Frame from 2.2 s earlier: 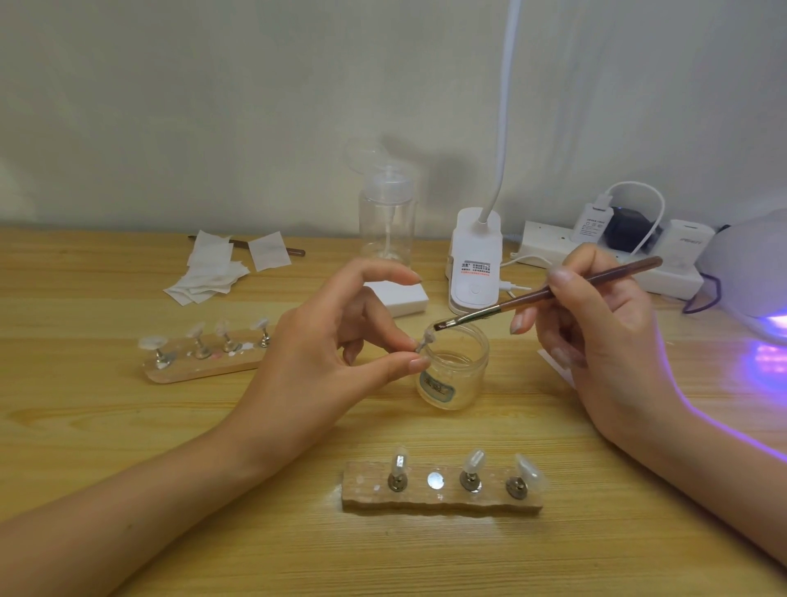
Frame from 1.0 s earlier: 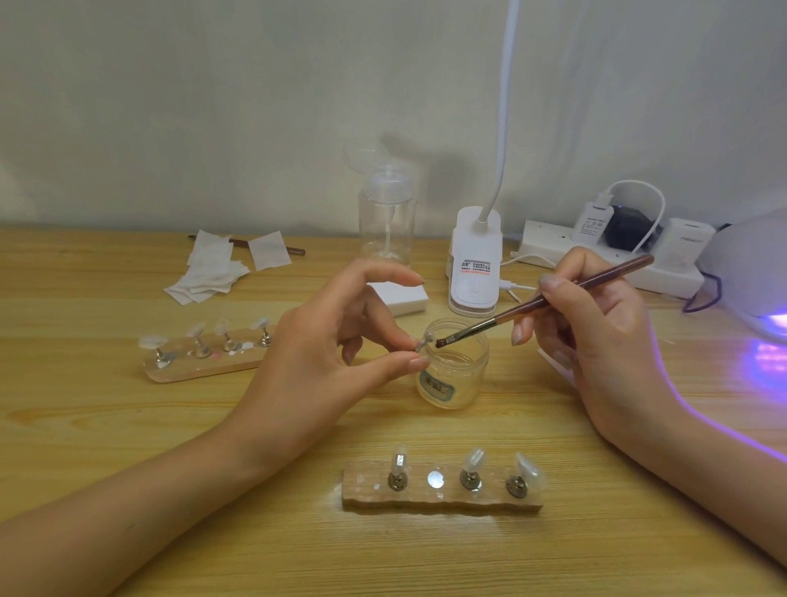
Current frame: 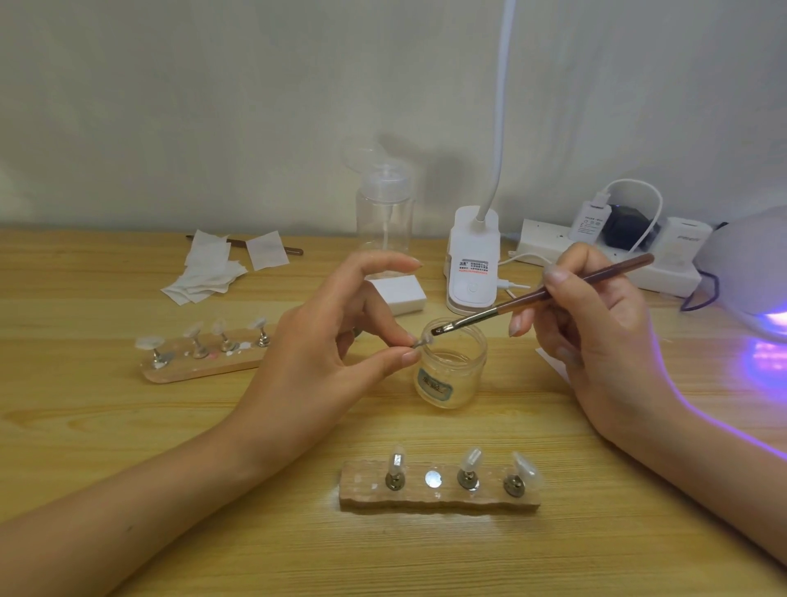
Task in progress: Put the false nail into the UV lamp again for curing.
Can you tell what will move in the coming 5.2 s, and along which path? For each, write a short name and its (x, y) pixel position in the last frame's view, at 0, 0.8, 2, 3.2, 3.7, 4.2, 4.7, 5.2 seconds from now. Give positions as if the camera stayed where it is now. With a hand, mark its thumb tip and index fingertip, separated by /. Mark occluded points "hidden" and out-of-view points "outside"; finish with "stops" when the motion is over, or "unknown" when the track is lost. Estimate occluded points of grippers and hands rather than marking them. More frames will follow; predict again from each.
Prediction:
left hand: (424, 341)/(421, 254) (419, 342)/(422, 263) (421, 344)/(426, 274) (420, 342)/(428, 276) (419, 341)/(427, 277) (419, 341)/(427, 275) (420, 341)/(424, 274) (422, 348)/(418, 276)

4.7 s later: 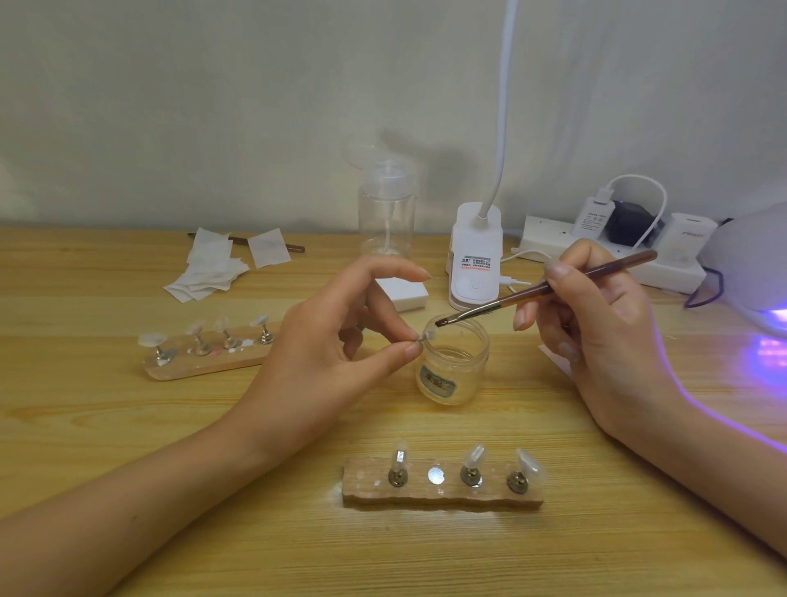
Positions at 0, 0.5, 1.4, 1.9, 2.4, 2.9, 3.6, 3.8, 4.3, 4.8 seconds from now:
clear false nail on metal holder: (425, 336) (422, 339) (397, 258) (471, 488) (440, 465) stops
clear false nail on metal holder: (472, 468) (472, 468) (472, 468) (472, 468) (472, 468) (475, 463) (429, 318) (418, 309) (419, 327) (420, 331)
left hand: (423, 337)/(426, 271) (425, 344)/(420, 272) (416, 272)/(371, 174) (477, 454)/(504, 300) (444, 467)/(450, 333) (496, 471)/(517, 309) (452, 310)/(437, 121) (437, 300)/(405, 180) (425, 334)/(402, 232) (423, 334)/(413, 246)

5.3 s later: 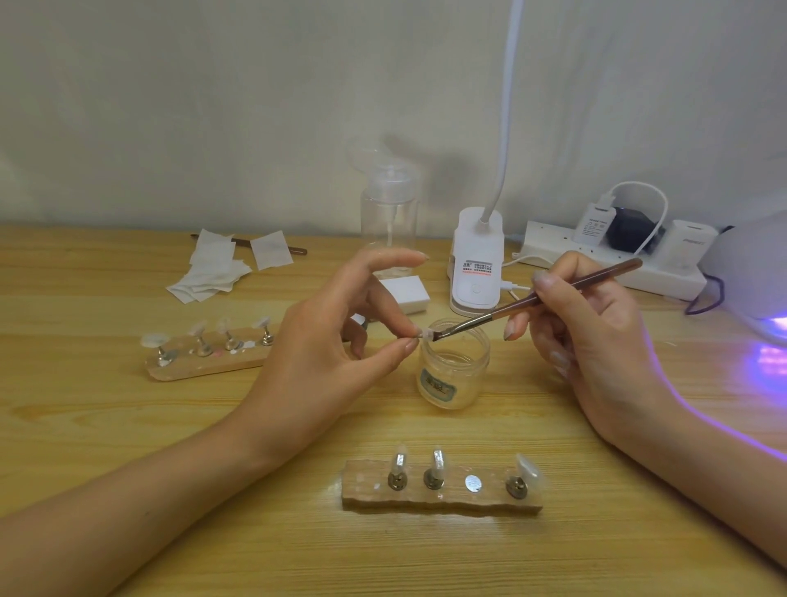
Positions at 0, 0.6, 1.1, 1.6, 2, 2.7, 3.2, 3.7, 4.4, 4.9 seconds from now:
brown-handled nail brush: (537, 299) (532, 297) (539, 295) (541, 298) (543, 297) (545, 298) (542, 298) (556, 293) (545, 298) (545, 300)
left hand: (415, 337)/(420, 253) (418, 337)/(423, 259) (418, 338)/(423, 263) (418, 337)/(422, 265) (420, 339)/(423, 268) (423, 338)/(425, 269) (423, 342)/(422, 269) (424, 346)/(420, 277) (431, 348)/(424, 275) (431, 347)/(424, 276)
right hand: (540, 266)/(554, 295) (534, 263)/(550, 295) (543, 261)/(558, 293) (542, 264)/(555, 294) (545, 267)/(554, 296) (544, 269)/(554, 296) (548, 264)/(557, 295) (558, 262)/(568, 289) (544, 269)/(555, 295) (543, 271)/(557, 298)

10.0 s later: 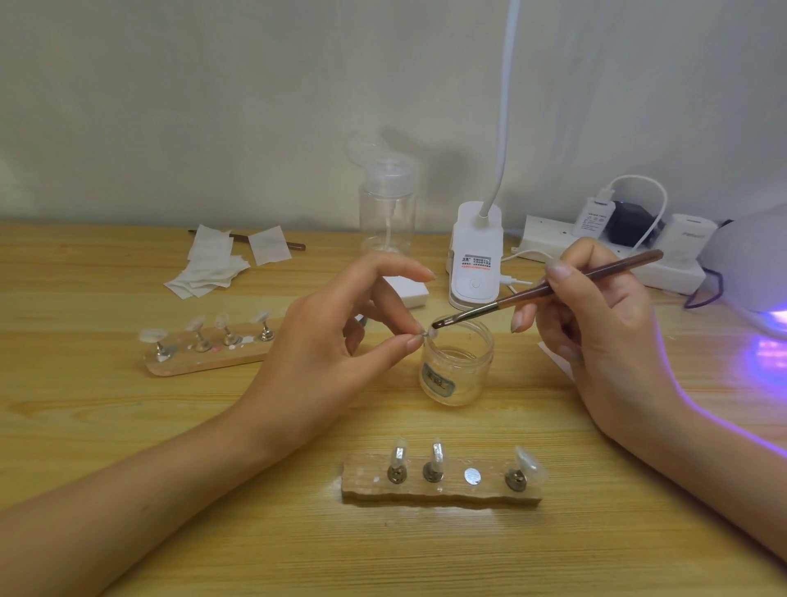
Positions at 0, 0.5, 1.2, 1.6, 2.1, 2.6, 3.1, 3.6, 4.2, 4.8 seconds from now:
clear false nail on metal holder: (428, 332) (427, 333) (429, 331) (428, 333) (428, 332) (428, 334) (427, 335) (415, 308) (530, 484) (480, 463)
left hand: (422, 331)/(430, 273) (423, 331)/(428, 273) (422, 332)/(428, 275) (424, 330)/(431, 274) (424, 332)/(428, 274) (425, 334)/(429, 273) (431, 339)/(428, 272) (416, 316)/(408, 253) (545, 474)/(596, 298) (484, 462)/(527, 327)

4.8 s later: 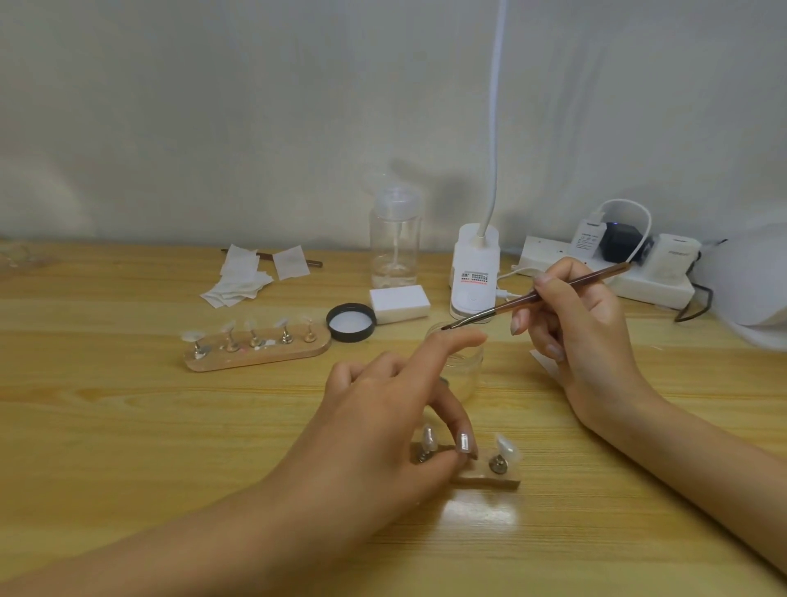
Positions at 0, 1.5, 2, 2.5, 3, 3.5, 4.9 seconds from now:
brown-handled nail brush: (536, 297) (542, 293) (538, 294) (526, 295) (521, 300) stops
clear false nail on metal holder: (502, 457) (436, 288) (413, 324) (425, 337) stops
left hand: (469, 447)/(500, 327) (460, 290)/(445, 196) (420, 326)/(410, 261) (424, 344)/(414, 270) (422, 342)/(417, 275) (424, 343)/(421, 278) (425, 346)/(426, 288)
right hand: (537, 270)/(542, 293) (544, 269)/(548, 290) (544, 272)/(551, 290) (536, 269)/(543, 292) (527, 273)/(540, 298) (518, 269)/(532, 298) (519, 272)/(533, 299)

